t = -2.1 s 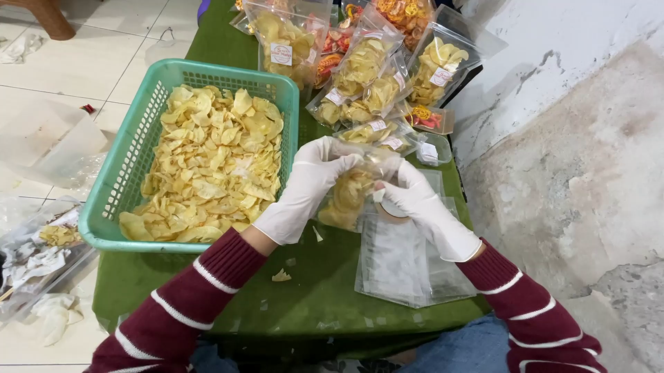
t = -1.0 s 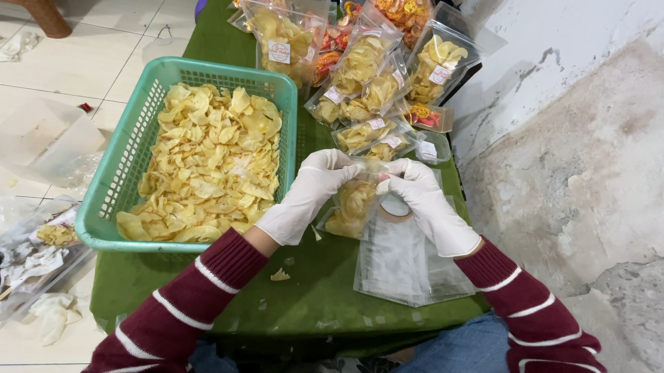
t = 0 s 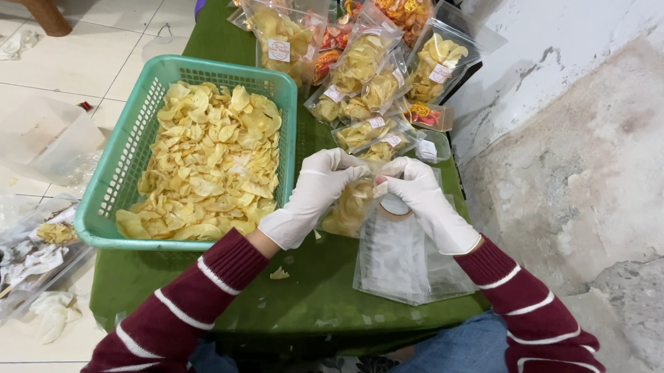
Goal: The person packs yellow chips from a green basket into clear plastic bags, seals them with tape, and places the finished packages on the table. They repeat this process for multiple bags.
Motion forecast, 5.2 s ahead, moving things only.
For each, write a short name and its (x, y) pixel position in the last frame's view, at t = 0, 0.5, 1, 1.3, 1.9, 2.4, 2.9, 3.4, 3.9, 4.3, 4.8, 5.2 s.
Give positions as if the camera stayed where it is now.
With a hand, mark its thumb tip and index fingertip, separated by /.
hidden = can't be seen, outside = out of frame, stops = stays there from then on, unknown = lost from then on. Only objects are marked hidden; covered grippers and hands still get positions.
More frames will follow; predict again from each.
small clear bag of chips: (352, 202) (350, 215) (350, 217) (349, 220) (344, 221) (345, 229) (340, 215) (338, 215) (335, 212) (332, 210) (334, 210) (337, 212)
small white paper label: (426, 149) (426, 149) (427, 145) (427, 142) (403, 162) (358, 202) (342, 201) (330, 200) (325, 194) (322, 192) (325, 191) (329, 193)
left hand: (370, 170)/(368, 165) (363, 180)/(356, 178) (362, 182)/(354, 181) (361, 183)/(354, 181) (329, 216)/(339, 155) (342, 216)/(354, 188) (332, 258)/(329, 215) (345, 243)/(326, 202) (349, 220)/(322, 194) (340, 199)/(319, 191) (331, 168)/(338, 186) (327, 170)/(330, 194)
right hand: (376, 178)/(383, 169) (435, 135)/(438, 133) (430, 142)/(430, 141) (433, 143)/(434, 140) (411, 169)/(411, 153) (362, 198)/(359, 185) (346, 201)/(347, 191) (340, 204)/(340, 196) (363, 198)/(351, 157) (361, 211)/(343, 178) (360, 208)/(341, 177) (355, 211)/(339, 184)

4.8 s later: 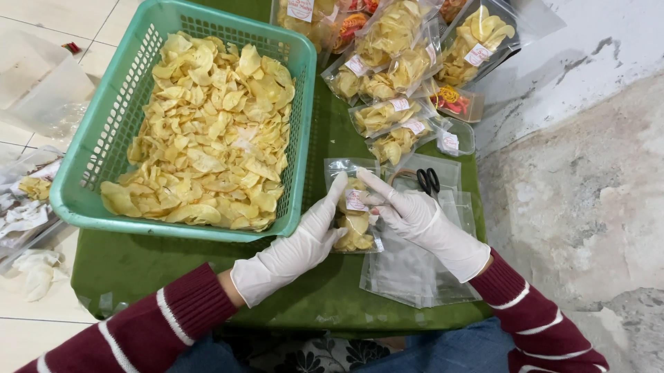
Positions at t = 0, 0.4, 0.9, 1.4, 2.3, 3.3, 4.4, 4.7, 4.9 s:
small white paper label: (357, 200) (359, 201) (360, 205) (370, 210) (375, 210) (374, 205) (366, 203) (367, 204) (372, 206)
left hand: (362, 166)/(361, 182) (351, 164)/(346, 186) (346, 212)/(330, 175) (354, 211)/(350, 176) (343, 205)/(346, 177) (341, 205)/(347, 180) (351, 203)/(355, 188) (348, 201)/(350, 185) (348, 208)/(355, 188)
right hand: (380, 206)/(362, 170) (373, 209)/(359, 177) (378, 214)/(361, 185) (387, 216)/(368, 186) (388, 221)/(368, 194) (371, 224)/(357, 199) (378, 216)/(358, 199) stops

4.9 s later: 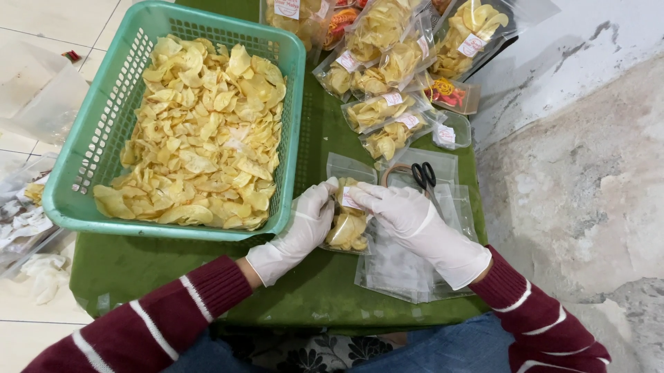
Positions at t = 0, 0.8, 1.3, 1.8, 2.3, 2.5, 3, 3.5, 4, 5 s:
small clear bag of chips: (348, 208) (353, 205) (359, 187) stops
thin roll of tape: (403, 184) (401, 185) (395, 198) (399, 208) (379, 209) (379, 212) (378, 211) (381, 215) (373, 229) (384, 210)
left hand: (339, 202)/(345, 182) (334, 194)/(330, 143) (371, 204)/(375, 153) (381, 207)/(392, 178) (345, 198)/(362, 192) (342, 199)/(363, 193) (362, 202)/(355, 198) (376, 222)/(375, 205) (385, 236)/(370, 155) (356, 208)/(371, 177)
right hand: (372, 207)/(350, 194) (400, 210)/(405, 202) (425, 211)/(420, 205) (410, 220)/(413, 214) (422, 221)/(398, 195) (417, 225)/(397, 209) (408, 225)/(405, 217) (400, 215)/(393, 206) (390, 244)/(377, 229) (406, 226)/(388, 212)

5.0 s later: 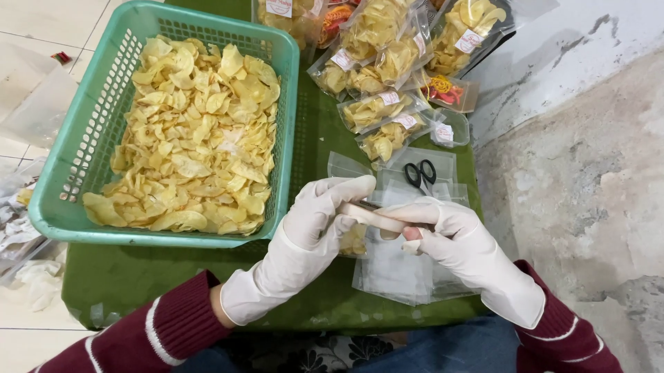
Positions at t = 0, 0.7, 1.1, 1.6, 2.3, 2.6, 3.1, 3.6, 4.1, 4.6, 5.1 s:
thin roll of tape: (379, 217) (379, 214) (385, 212) (380, 218) (396, 221) (396, 225) (379, 228) (414, 231) (377, 210) (367, 209) (375, 210)
left hand: (350, 216)/(365, 183) (344, 209)/(361, 173) (373, 233)/(382, 218) (371, 241)/(363, 239) (367, 232)/(377, 242) (349, 219)/(369, 231) (337, 207)/(384, 209) (399, 283)/(406, 266) (384, 257)/(380, 246) (380, 259)/(366, 254) (378, 263)/(392, 237)
right hand: (402, 231)/(383, 216) (403, 232)/(385, 212) (405, 228)/(395, 215) (384, 228)/(377, 219) (445, 223)/(417, 195) (440, 241)/(412, 217) (416, 261)/(383, 217) (435, 212)/(406, 190) (391, 248)/(375, 223) (381, 240)/(373, 234) (385, 244)/(374, 236)

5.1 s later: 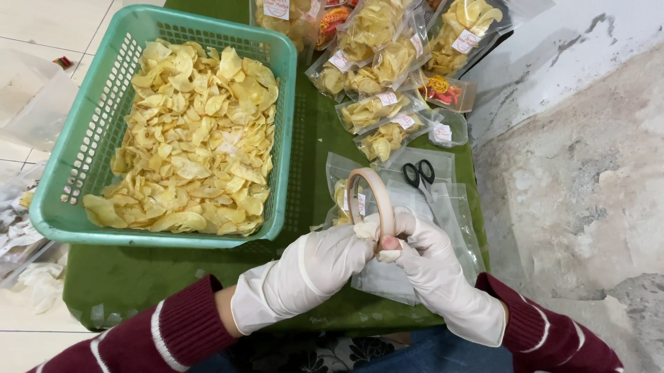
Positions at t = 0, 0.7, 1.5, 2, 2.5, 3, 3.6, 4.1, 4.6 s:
thin roll of tape: (370, 208) (379, 214) (374, 215) (370, 216) (361, 192) (360, 191) (362, 194) (376, 193) (375, 243)
left hand: (374, 261)/(388, 235) (367, 263)/(374, 221) (367, 254)/(379, 252) (370, 268)/(389, 240) (370, 231)/(374, 217) (333, 189)/(345, 194) (324, 171)/(359, 190) (335, 187)/(340, 189) (365, 219)/(382, 205)
right hand: (380, 243)/(370, 234) (381, 245)/(365, 224) (386, 237)/(366, 236) (387, 254)/(370, 236) (393, 246)/(383, 201) (403, 213)/(382, 194) (396, 213)/(393, 209) (406, 211)/(405, 207) (390, 239)/(380, 241)

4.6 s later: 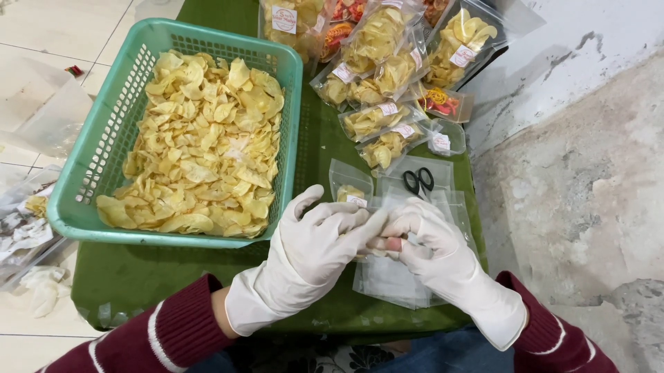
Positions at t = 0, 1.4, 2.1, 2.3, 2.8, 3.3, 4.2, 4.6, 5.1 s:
thin roll of tape: (378, 243) (369, 222) (368, 241) (390, 274) (381, 231) (389, 226) (372, 207) (371, 215) (369, 216)
left hand: (368, 221)/(384, 206) (336, 200)/(349, 194) (380, 231)/(375, 209) (376, 243)/(397, 237) (390, 275)/(381, 193) (353, 212)/(371, 217) (359, 225)/(364, 222) (378, 261)/(374, 255) (379, 261)/(380, 266)
right hand: (392, 240)/(383, 241) (394, 253)/(395, 255) (386, 249)/(393, 262) (384, 258)/(379, 266) (411, 228)/(396, 229) (433, 223)/(413, 225) (415, 213)/(406, 170) (378, 252)/(361, 223) (380, 254)/(363, 238)

